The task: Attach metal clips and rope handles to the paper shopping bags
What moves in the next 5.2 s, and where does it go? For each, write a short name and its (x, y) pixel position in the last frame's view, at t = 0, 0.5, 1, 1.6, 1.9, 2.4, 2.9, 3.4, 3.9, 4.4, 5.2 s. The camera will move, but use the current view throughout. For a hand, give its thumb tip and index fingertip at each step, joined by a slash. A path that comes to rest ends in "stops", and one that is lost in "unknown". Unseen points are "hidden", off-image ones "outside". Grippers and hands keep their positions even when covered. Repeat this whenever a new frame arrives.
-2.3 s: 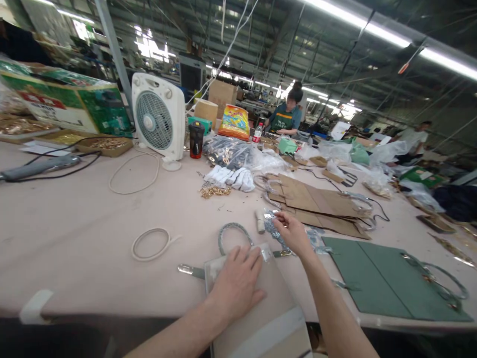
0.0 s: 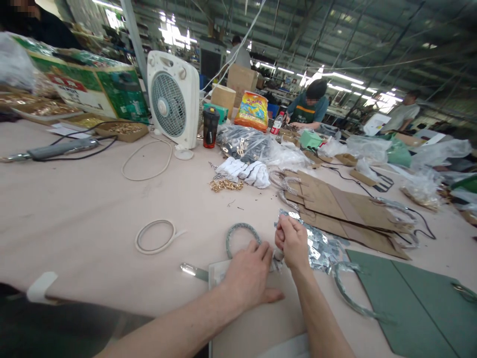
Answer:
beige bag panel with green handle: (259, 323) (260, 323) (257, 327) (252, 345) (250, 343) (251, 335) (250, 334) (251, 337) (252, 346) stops
cloth-wrapped cylindrical pressing tool: (286, 244) (307, 258) (289, 263) (295, 294) (272, 288) (270, 287) (266, 268) (265, 258) (274, 271) (259, 273) (252, 280)
left hand: (286, 301)/(275, 256) (286, 301)/(276, 254) (287, 302)/(277, 254) (251, 291)/(261, 278) (251, 287)/(259, 277) (249, 282)/(257, 271) (249, 284)/(259, 271) (251, 286)/(254, 270) (252, 292)/(256, 265) (251, 294)/(254, 268) (247, 290)/(246, 276)
right hand: (281, 216)/(280, 231) (311, 237)/(305, 255) (295, 241)/(293, 261) (328, 274)/(317, 294) (293, 267)/(287, 288) (290, 276)/(281, 295) (262, 245)/(260, 269) (261, 229)/(262, 249) (279, 246)/(277, 270) (271, 253)/(269, 276) (243, 263)/(240, 278)

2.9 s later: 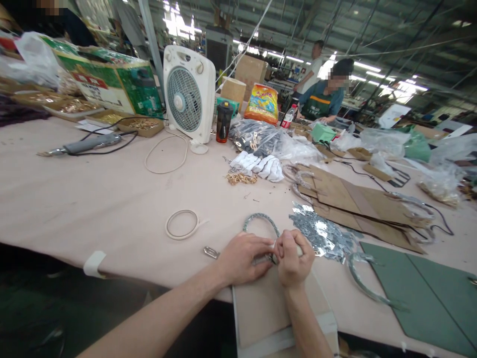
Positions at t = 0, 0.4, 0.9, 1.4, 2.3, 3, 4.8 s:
beige bag panel with green handle: (276, 308) (276, 311) (277, 318) (277, 317) (279, 318) (277, 322) (276, 334)
cloth-wrapped cylindrical pressing tool: (289, 253) (287, 243) (299, 255) (285, 256) (277, 263) (278, 253) (290, 293)
left hand: (272, 267)/(280, 256) (273, 269)/(275, 255) (274, 274)/(276, 251) (274, 276)/(275, 254) (269, 273)/(267, 261) (273, 276)/(267, 261) (237, 271)/(249, 259)
right hand: (286, 232)/(284, 253) (285, 217)/(285, 236) (306, 232)/(302, 253) (297, 237)/(296, 258) (269, 247)/(266, 260) (269, 237)/(270, 256) (323, 272)/(310, 289)

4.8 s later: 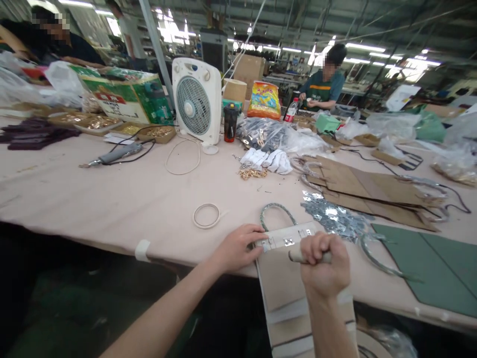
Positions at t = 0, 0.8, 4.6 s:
beige bag panel with green handle: (300, 293) (300, 279) (301, 298)
cloth-wrapped cylindrical pressing tool: (309, 257) (264, 243) hidden
left hand: (261, 249)/(270, 239) (263, 256)/(268, 248) (180, 265)/(182, 275)
right hand: (335, 238)/(325, 253) (276, 227)/(269, 243) (235, 335)/(226, 304)

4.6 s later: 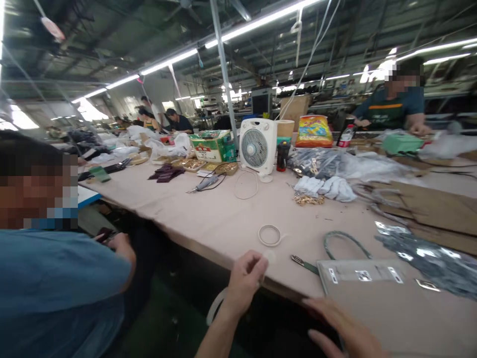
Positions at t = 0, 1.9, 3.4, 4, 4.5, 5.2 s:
beige bag panel with green handle: (369, 313) (369, 313) (411, 332) (399, 318) (399, 313) (402, 313)
white tape strip: (268, 258) (415, 301) (393, 306) (388, 310) (388, 309) (390, 304)
small white tape piece: hidden hidden (449, 291) (392, 267) stops
left hand: (267, 259)/(266, 269) (412, 298)/(414, 313) (402, 302)/(406, 315) (387, 303)/(398, 317) (387, 301)/(398, 317) (392, 301)/(401, 303)

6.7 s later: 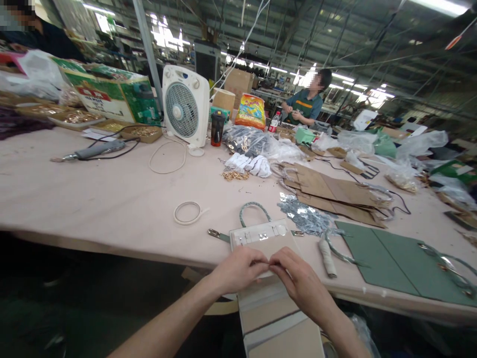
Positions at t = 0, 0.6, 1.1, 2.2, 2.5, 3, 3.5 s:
beige bag panel with green handle: (271, 293) (271, 293) (271, 293) (265, 269) (268, 285) stops
white tape strip: (267, 272) (252, 261) (253, 266) (258, 254) (257, 257) (253, 271) (248, 276)
small white tape piece: hidden (282, 253) (260, 235) stops
left hand: (269, 266)/(270, 276) (258, 254)/(255, 262) (255, 259)/(257, 267) (258, 251)/(262, 249) (254, 256)/(250, 230) (253, 268)/(257, 240) (251, 268)/(253, 280)
right hand: (274, 266)/(270, 270) (286, 256)/(283, 258) (262, 231)/(262, 236) (259, 226)/(256, 225) (270, 225)/(266, 220) (257, 268)/(252, 266) (257, 273)/(254, 279)

